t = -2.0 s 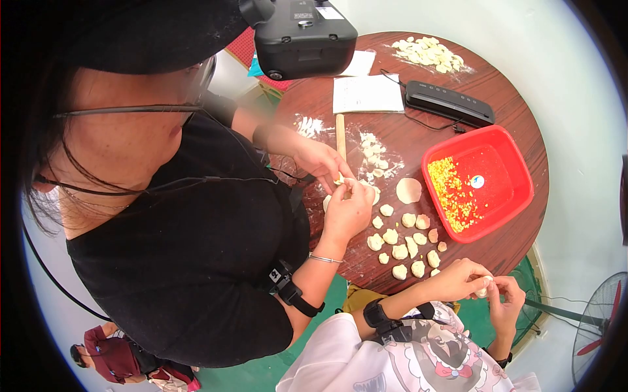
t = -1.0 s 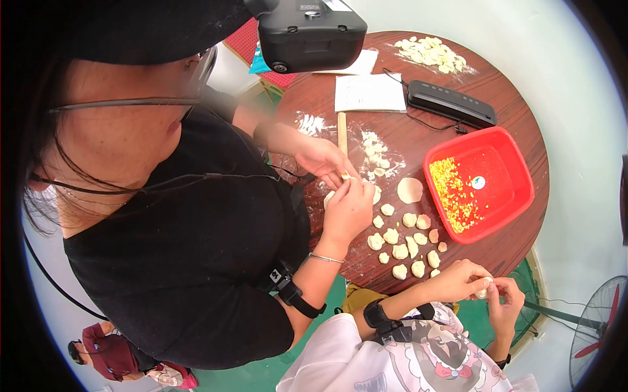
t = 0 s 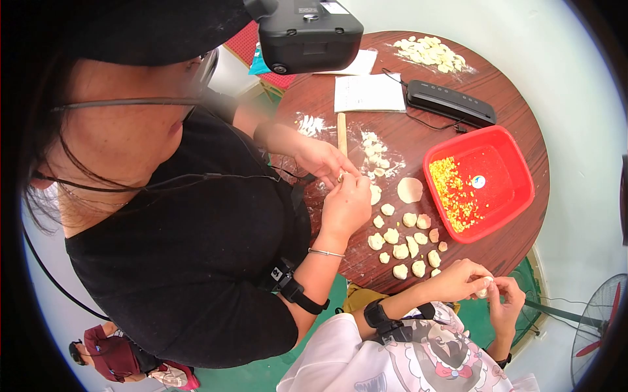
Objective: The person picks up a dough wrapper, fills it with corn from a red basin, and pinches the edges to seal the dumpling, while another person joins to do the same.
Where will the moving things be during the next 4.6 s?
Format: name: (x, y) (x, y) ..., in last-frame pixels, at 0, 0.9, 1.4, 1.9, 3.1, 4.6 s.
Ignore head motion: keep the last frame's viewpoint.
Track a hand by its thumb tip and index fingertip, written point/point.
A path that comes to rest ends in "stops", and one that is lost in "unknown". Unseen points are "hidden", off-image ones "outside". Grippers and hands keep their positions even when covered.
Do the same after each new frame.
small sealed dumpling: (483, 290) (482, 289) (481, 290) (480, 290) (478, 286) (478, 306)
left hand: (488, 282)/(490, 282) (488, 281)/(490, 281) (487, 280)/(490, 281) (487, 279)/(489, 281) (485, 276)/(488, 279) (484, 297)/(486, 294)
right hand: (492, 285)/(493, 282) (491, 284)/(492, 282) (491, 284)/(491, 282) (490, 283)/(492, 281) (489, 281)/(491, 278) (487, 298)/(488, 295)

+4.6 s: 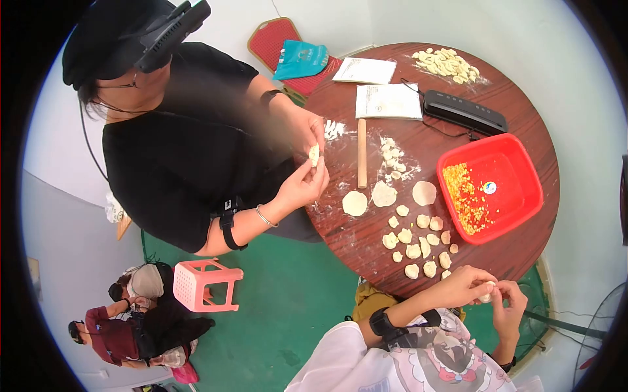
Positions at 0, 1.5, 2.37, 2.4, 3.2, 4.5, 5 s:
small sealed dumpling: (486, 294) (403, 274) (465, 268) (464, 267) stops
left hand: (491, 287)/(494, 286) (398, 277)/(410, 262) (383, 241)/(380, 230) (376, 236)/(373, 226) (356, 196)/(356, 189) (349, 173)/(357, 177) (359, 196)/(361, 195)
right hand: (494, 289)/(496, 286) (419, 290)/(422, 288) (470, 267)/(469, 267) (469, 266)/(468, 266) (401, 230)/(403, 230) (358, 201)/(358, 194) (374, 223)/(379, 218)

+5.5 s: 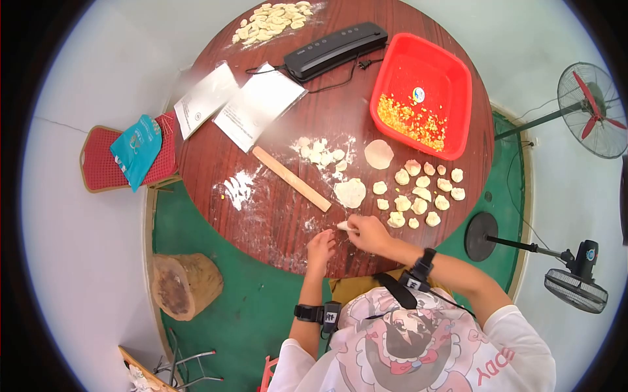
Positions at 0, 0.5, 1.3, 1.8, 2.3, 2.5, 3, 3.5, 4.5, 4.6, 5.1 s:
round dough wrapper: (346, 226) (350, 230) (451, 201) (481, 208) (473, 220) (471, 223) (473, 219) (462, 213) (467, 152) (469, 151) (482, 150)
left hand: (328, 231)/(332, 231) (342, 220)/(349, 205) (434, 193)/(438, 176) (455, 194)/(472, 177) (462, 204)/(469, 194) (461, 208)/(466, 198) (462, 205)/(467, 193) (449, 203)/(454, 188) (453, 140)/(460, 131) (456, 137)/(464, 128) (468, 136)/(476, 124)
right hand: (352, 236)/(352, 230) (377, 243)/(376, 230) (460, 191)/(456, 186) (488, 199)/(484, 194) (448, 109)/(444, 107) (441, 132)/(433, 126) (437, 149)/(420, 144) (430, 150)/(423, 150) (483, 141)/(477, 138) (483, 145)/(475, 141) (495, 150)/(493, 147)

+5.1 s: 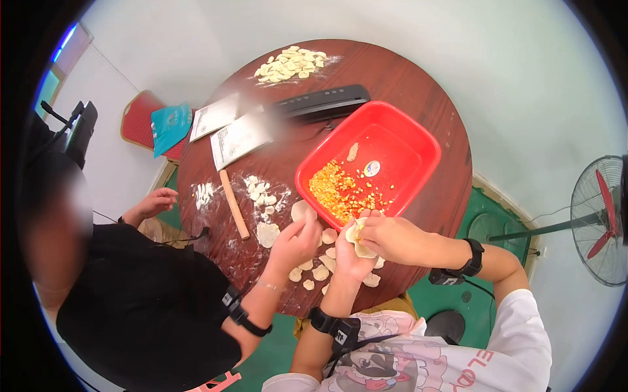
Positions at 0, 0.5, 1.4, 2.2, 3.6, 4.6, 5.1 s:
round dough wrapper: (363, 240) (354, 243) (323, 269) (349, 257) (287, 339) (280, 318) (280, 308)
handful of corn kernels: (361, 234) (352, 241) (322, 266) (347, 253) (284, 334) (276, 317) (277, 307)
left hand: (351, 220)/(365, 210) (337, 225)/(350, 219) (306, 253)/(314, 247) (337, 236)/(350, 228) (255, 304)/(272, 316) (260, 302)/(262, 299) (259, 293)/(263, 291)
right hand: (369, 244)/(371, 241) (359, 233)/(354, 229) (362, 223)/(362, 219) (357, 263)/(356, 258) (311, 361)/(301, 357) (365, 219)/(369, 213) (326, 311)/(310, 301)

